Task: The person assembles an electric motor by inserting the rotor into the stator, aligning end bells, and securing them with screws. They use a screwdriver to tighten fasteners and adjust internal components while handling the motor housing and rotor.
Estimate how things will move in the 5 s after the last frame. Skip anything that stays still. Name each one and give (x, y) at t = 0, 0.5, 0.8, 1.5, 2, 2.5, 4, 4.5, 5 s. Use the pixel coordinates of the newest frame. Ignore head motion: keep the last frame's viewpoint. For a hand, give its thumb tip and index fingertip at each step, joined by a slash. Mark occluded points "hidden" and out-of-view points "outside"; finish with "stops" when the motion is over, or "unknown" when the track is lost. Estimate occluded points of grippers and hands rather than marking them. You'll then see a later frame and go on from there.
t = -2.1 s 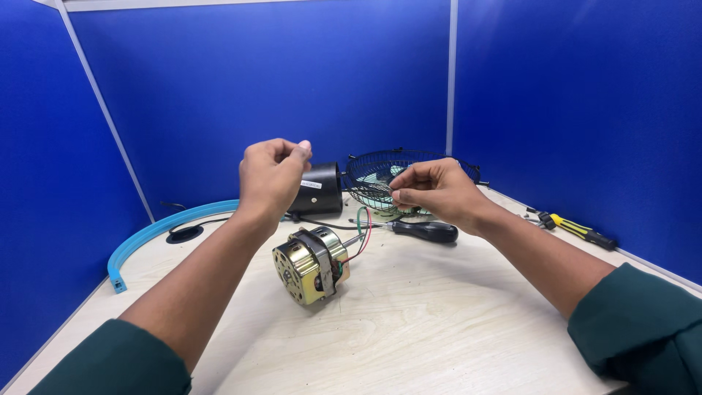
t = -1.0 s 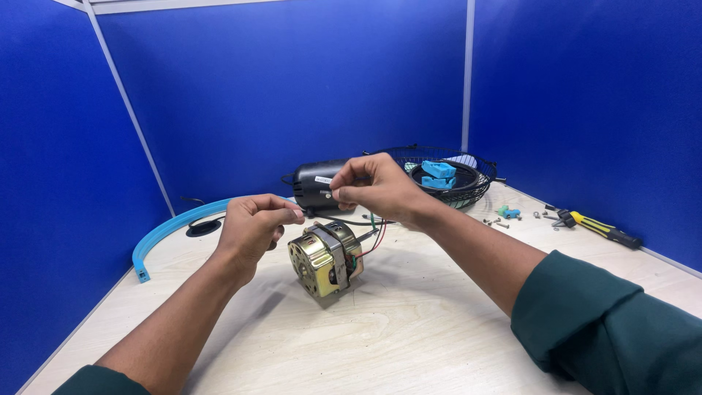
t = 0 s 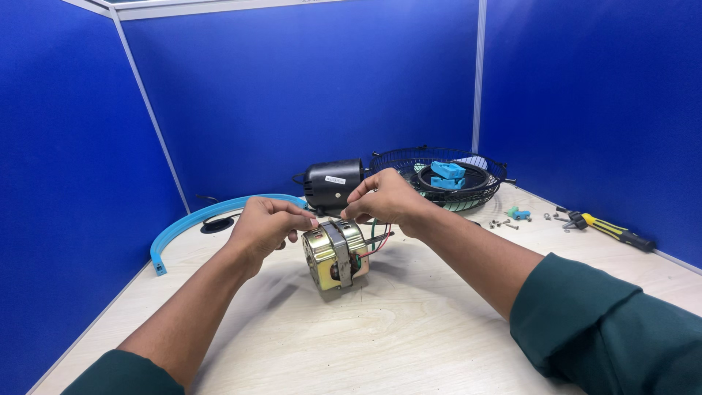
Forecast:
brass-colored electric motor with wires: (337, 255) (335, 255) (335, 255) (331, 258) (333, 257) (330, 257) (325, 258) (317, 252) (306, 251)
black-handled screwdriver: (456, 227) (456, 227) (456, 227) (456, 227) (456, 227) (456, 227) (456, 227) (456, 227) (427, 228)
left hand: (314, 226)/(314, 226) (313, 225)/(312, 224) (309, 225)/(308, 225) (309, 227)/(307, 227) (313, 225)/(304, 234) (315, 223)/(311, 232) (336, 223)/(323, 232) (322, 217)/(313, 228) (308, 216)/(303, 228)
right hand: (345, 217)/(352, 208) (338, 215)/(339, 209) (339, 216)/(338, 211) (334, 219)/(333, 213) (335, 219)/(335, 215) (338, 220)/(340, 216) (347, 212)/(342, 215) (420, 212)/(412, 206) (439, 240)/(430, 221)

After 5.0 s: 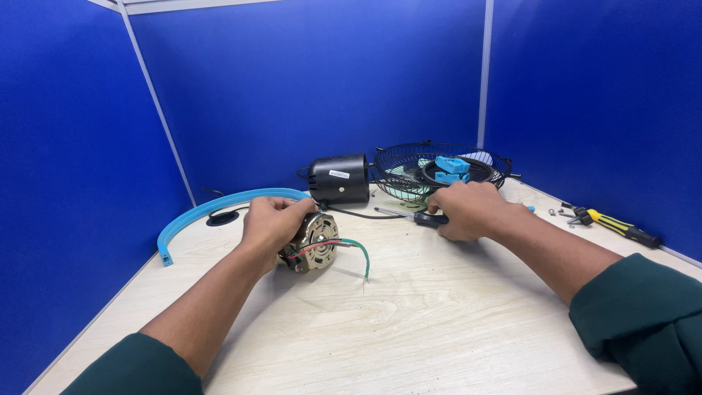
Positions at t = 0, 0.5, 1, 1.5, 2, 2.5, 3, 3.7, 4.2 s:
black-handled screwdriver: (432, 221) (402, 214) (403, 228) (397, 223) (393, 210) (395, 200) stops
left hand: (313, 207)/(308, 219) (303, 206)/(307, 216) (303, 206)/(305, 216) (302, 209)/(306, 217) (300, 205)/(299, 219) (301, 205)/(300, 218) (301, 205)/(301, 218) (301, 205)/(298, 217) (300, 207)/(294, 218)
right hand: (444, 233)/(434, 214) (410, 226)/(406, 222) (418, 241)/(409, 234) (417, 235)/(404, 222) (412, 213)/(407, 201) (416, 184)/(415, 193) (420, 168)/(418, 187) (419, 173)/(422, 189) (417, 189)/(416, 182)

